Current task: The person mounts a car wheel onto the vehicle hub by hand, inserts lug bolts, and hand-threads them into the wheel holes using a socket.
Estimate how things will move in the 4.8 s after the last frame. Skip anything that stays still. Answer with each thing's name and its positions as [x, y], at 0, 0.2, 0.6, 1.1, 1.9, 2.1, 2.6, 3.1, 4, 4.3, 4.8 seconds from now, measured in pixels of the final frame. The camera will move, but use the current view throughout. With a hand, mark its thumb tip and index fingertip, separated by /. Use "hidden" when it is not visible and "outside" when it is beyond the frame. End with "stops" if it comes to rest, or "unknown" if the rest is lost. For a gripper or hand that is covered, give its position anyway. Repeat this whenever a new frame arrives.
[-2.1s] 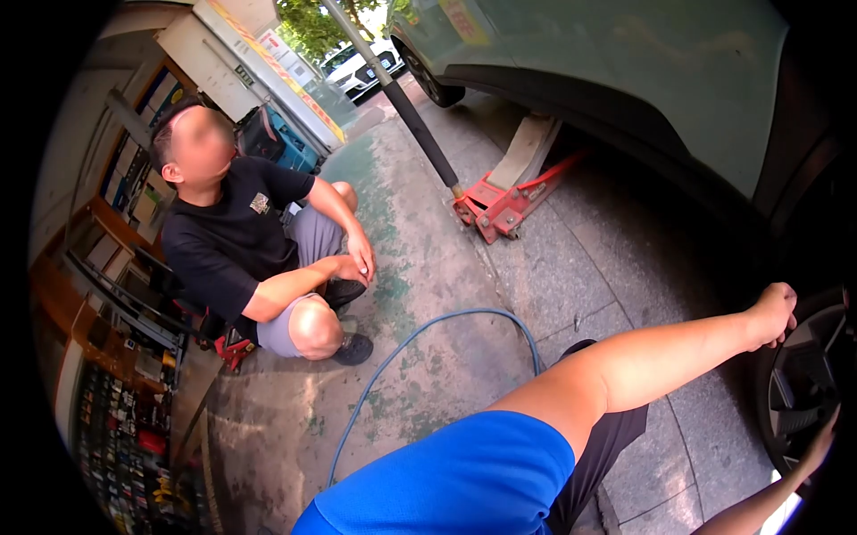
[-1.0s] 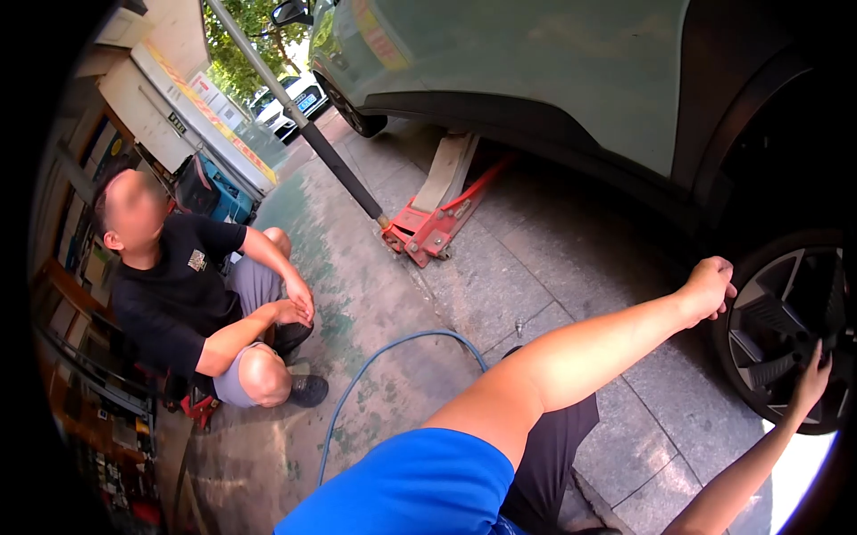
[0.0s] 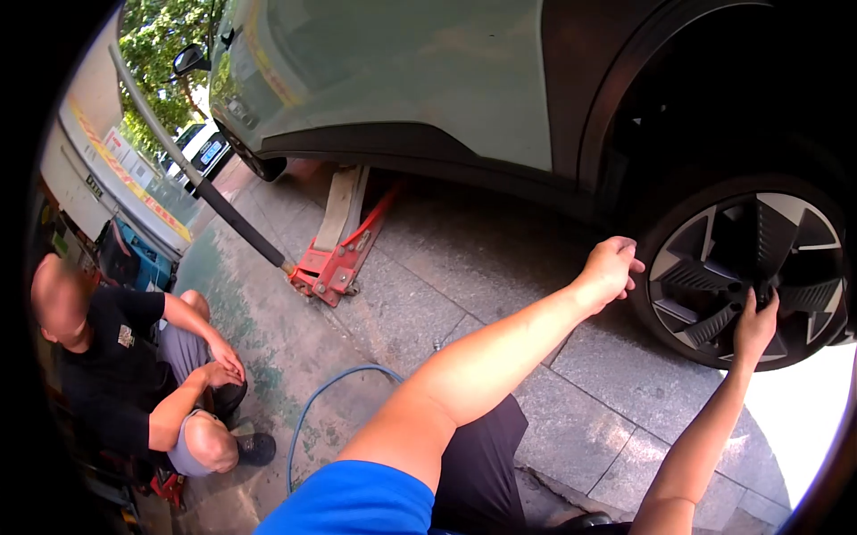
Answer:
black deep socket: [763, 293] [758, 300] [768, 297] [766, 300] [763, 298] [760, 296] [761, 300] [763, 296] [661, 292] [657, 290] [728, 328]
silver lug bolt: hidden hidden [617, 283] [622, 284] [613, 273] [614, 274] [617, 275] [613, 272] [634, 252] [642, 264] [733, 301]
left hand: [631, 245]/[634, 243] [628, 249]/[629, 246] [632, 251]/[631, 249] [639, 254]/[638, 253] [627, 246]/[628, 247] [629, 248]/[630, 248] [631, 250]/[631, 250] [626, 248]/[626, 246] [633, 231]/[643, 231] [640, 239]/[646, 241] [669, 274]/[656, 264]
right hand: [756, 288]/[773, 284] [771, 292]/[753, 291] [766, 289]/[783, 292] [763, 286]/[762, 297] [759, 285]/[768, 286] [768, 288]/[751, 291] [772, 293]/[754, 292] [756, 281]/[770, 294] [660, 310]/[665, 297] [654, 310]/[667, 289] [727, 345]/[727, 329]

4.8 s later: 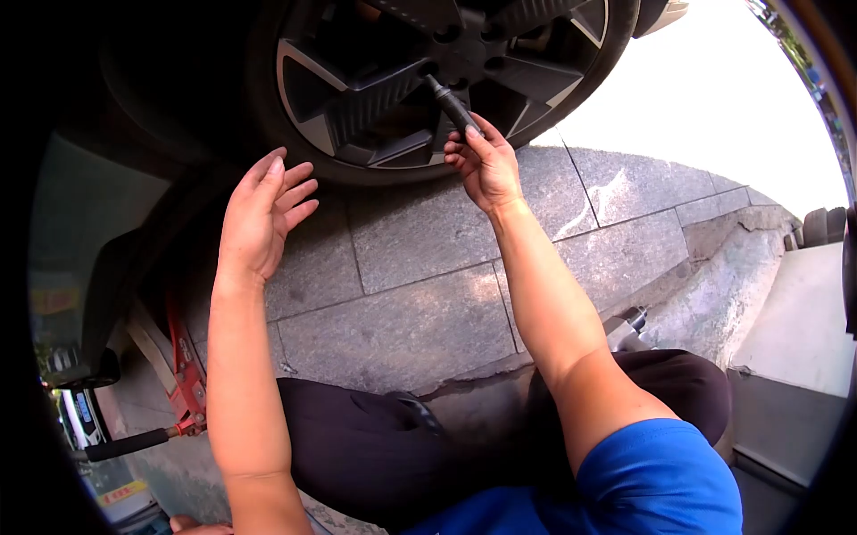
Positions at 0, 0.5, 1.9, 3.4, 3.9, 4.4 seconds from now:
black deep socket: [457, 112] [438, 76] [463, 64] [444, 84] [448, 81] [445, 91]
silver lug bolt: [288, 368] [288, 368] [288, 368] [274, 177] [265, 179] [260, 181]
left hand: [277, 158]/[287, 153] [282, 160]/[285, 157] [286, 384]/[273, 381] [283, 171]/[293, 172] [273, 173]/[281, 175] [270, 175]/[276, 180]
right hand: [469, 127]/[462, 113] [426, 91]/[447, 74] [440, 78]/[461, 78] [425, 84]/[444, 81] [424, 87]/[444, 73] [449, 71]/[435, 95]

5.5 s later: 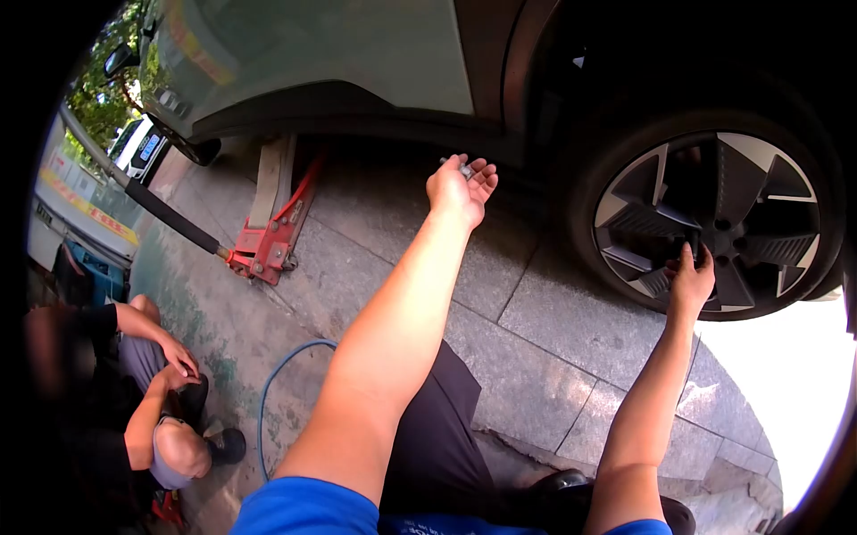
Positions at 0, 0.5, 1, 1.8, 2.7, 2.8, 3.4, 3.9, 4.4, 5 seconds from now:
silver lug bolt: [462, 169] [449, 168] [515, 180] [502, 176] [514, 170] [519, 170] [524, 173] [523, 174] [522, 176] [528, 183]
left hand: [455, 157]/[465, 157] [438, 159]/[454, 157] [509, 163]/[521, 171] [492, 158]/[508, 165] [522, 169]/[531, 176] [527, 170]/[536, 179] [531, 174]/[539, 181] [532, 173]/[539, 181] [530, 177]/[538, 186] [538, 182]/[545, 192]
right hand: [687, 243]/[697, 242] [556, 235]/[485, 225] [647, 223]/[640, 217] [651, 220]/[603, 220] [691, 243]/[698, 234] [688, 243]/[695, 235] [683, 247]/[679, 243] [683, 245]/[681, 242] [688, 242]/[706, 241] [704, 247]/[683, 242]

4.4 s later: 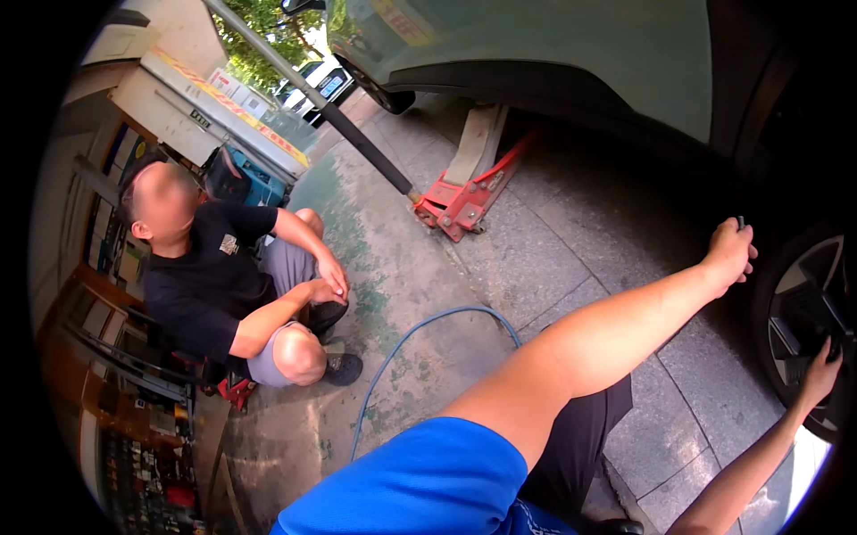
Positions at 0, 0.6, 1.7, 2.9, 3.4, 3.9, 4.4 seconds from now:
black deep socket: [833, 350] [829, 349] [831, 349] [840, 352] [839, 354] [796, 311] [788, 300]
silver lug bolt: [741, 222] [743, 230] [744, 231] [750, 249] [750, 254] [765, 245] [773, 256]
left hand: [746, 225]/[748, 235] [750, 232]/[752, 243] [752, 235]/[752, 245] [758, 240]/[756, 248] [758, 244]/[757, 253] [765, 227]/[775, 243] [769, 237]/[781, 254]
right hand: [830, 340]/[841, 345] [839, 350]/[827, 337] [839, 352]/[826, 337] [835, 338]/[840, 351] [837, 338]/[832, 349] [783, 321]/[787, 315] [770, 318]/[787, 304]

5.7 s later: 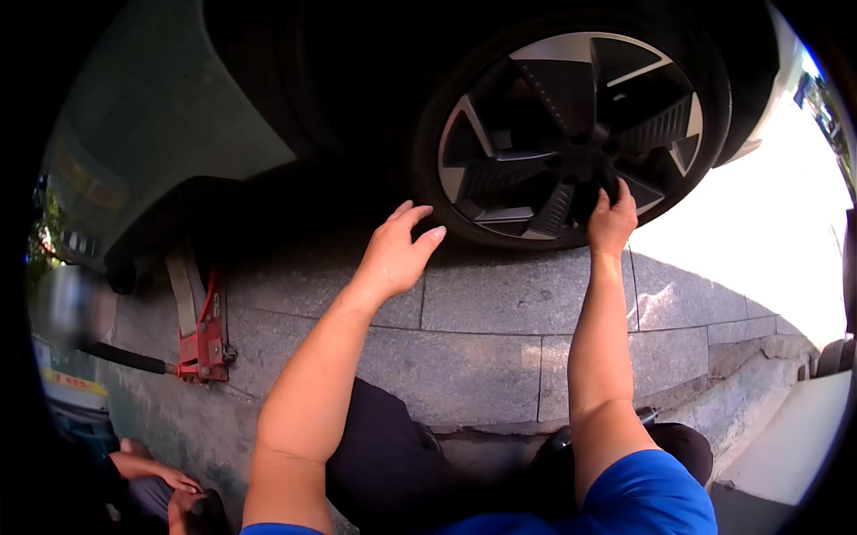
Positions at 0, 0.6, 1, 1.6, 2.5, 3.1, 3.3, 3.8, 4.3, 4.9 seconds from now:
left hand: [439, 232]/[426, 209] [429, 233]/[417, 219] [423, 231]/[412, 218] [427, 236]/[411, 223] [431, 240]/[412, 226] [424, 245]/[406, 227] [427, 248]/[410, 231] [424, 250]/[409, 232] stops
right hand: [605, 189]/[620, 179] [607, 185]/[619, 170] [608, 178]/[619, 169] [604, 176]/[619, 155] [611, 177]/[616, 173] [623, 174]/[619, 173] [614, 174]/[627, 163] [603, 179]/[620, 176] [596, 175]/[614, 176] [619, 175]/[630, 165]

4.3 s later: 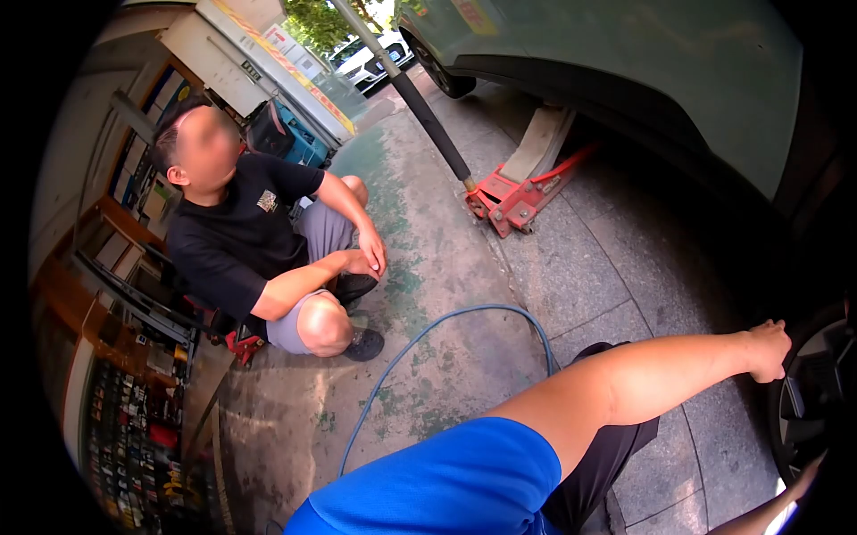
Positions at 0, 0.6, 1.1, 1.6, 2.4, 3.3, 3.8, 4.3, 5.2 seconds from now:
left hand: [775, 377]/[775, 352] [774, 378]/[776, 351] [776, 382]/[779, 356] [764, 397]/[764, 378] [760, 401]/[757, 385] stops

